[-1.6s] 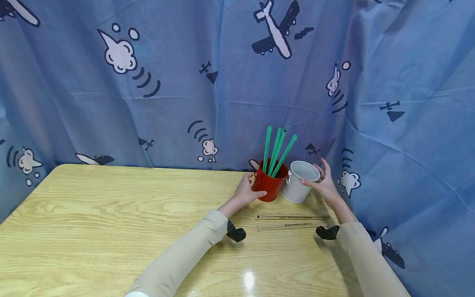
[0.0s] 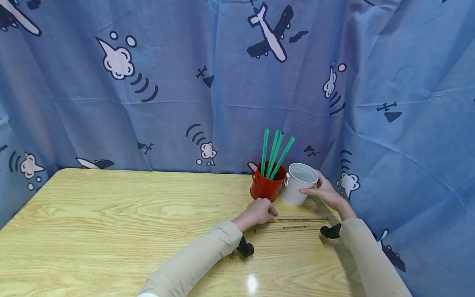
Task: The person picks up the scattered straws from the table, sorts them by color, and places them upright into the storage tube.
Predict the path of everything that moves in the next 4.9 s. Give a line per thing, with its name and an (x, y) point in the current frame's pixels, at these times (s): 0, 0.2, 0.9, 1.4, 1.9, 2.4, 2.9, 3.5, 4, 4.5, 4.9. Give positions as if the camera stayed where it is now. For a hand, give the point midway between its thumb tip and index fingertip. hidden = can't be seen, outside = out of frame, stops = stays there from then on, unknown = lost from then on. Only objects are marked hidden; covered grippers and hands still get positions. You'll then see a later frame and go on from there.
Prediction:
brown paper-wrapped straw: (292, 218) (290, 217) (290, 218) (282, 212) (285, 175) (285, 153) (285, 147) (294, 144) (297, 156) (291, 170) (289, 167)
left hand: (284, 217) (284, 219) (279, 217) (272, 209) (277, 197) (290, 167) (294, 156) (302, 150) (303, 158) (294, 155) (286, 160)

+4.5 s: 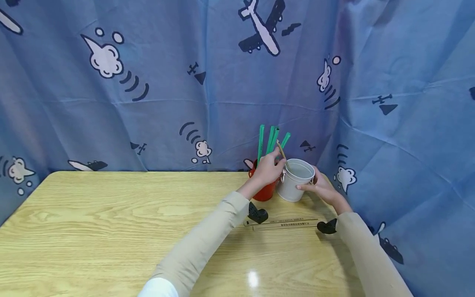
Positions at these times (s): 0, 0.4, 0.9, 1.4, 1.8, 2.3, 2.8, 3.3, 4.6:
brown paper-wrapped straw: (282, 221) (282, 221) (282, 221) (282, 221) (282, 221) (282, 220) (281, 219) (275, 206) (292, 161)
left hand: (289, 151) (281, 156) (283, 202) (285, 217) (282, 220) (280, 222) (276, 218) (272, 211) (294, 172)

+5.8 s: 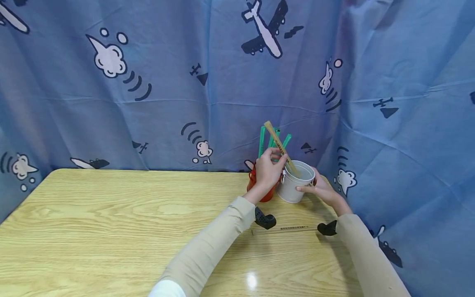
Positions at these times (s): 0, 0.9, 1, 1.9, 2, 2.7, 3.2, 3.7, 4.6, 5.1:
brown paper-wrapped straw: (283, 150) (287, 166) stops
brown paper-wrapped straw: (286, 230) (286, 230) (286, 230) (286, 230) (286, 230) (286, 230) (281, 228) (278, 221) (277, 214) (289, 189)
left hand: (291, 152) (290, 155) (287, 154) (291, 201) (291, 209) (294, 229) (286, 228) (279, 223) (277, 217) (291, 194)

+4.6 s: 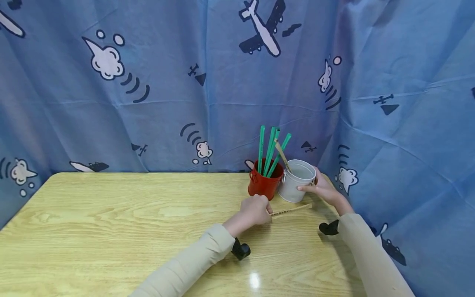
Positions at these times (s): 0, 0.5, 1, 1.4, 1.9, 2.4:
brown paper-wrapped straw: (278, 214) (290, 189) (289, 163) (284, 152) (285, 157) (287, 165)
left hand: (279, 217) (292, 193) (297, 166) (294, 153) (293, 155) (291, 157)

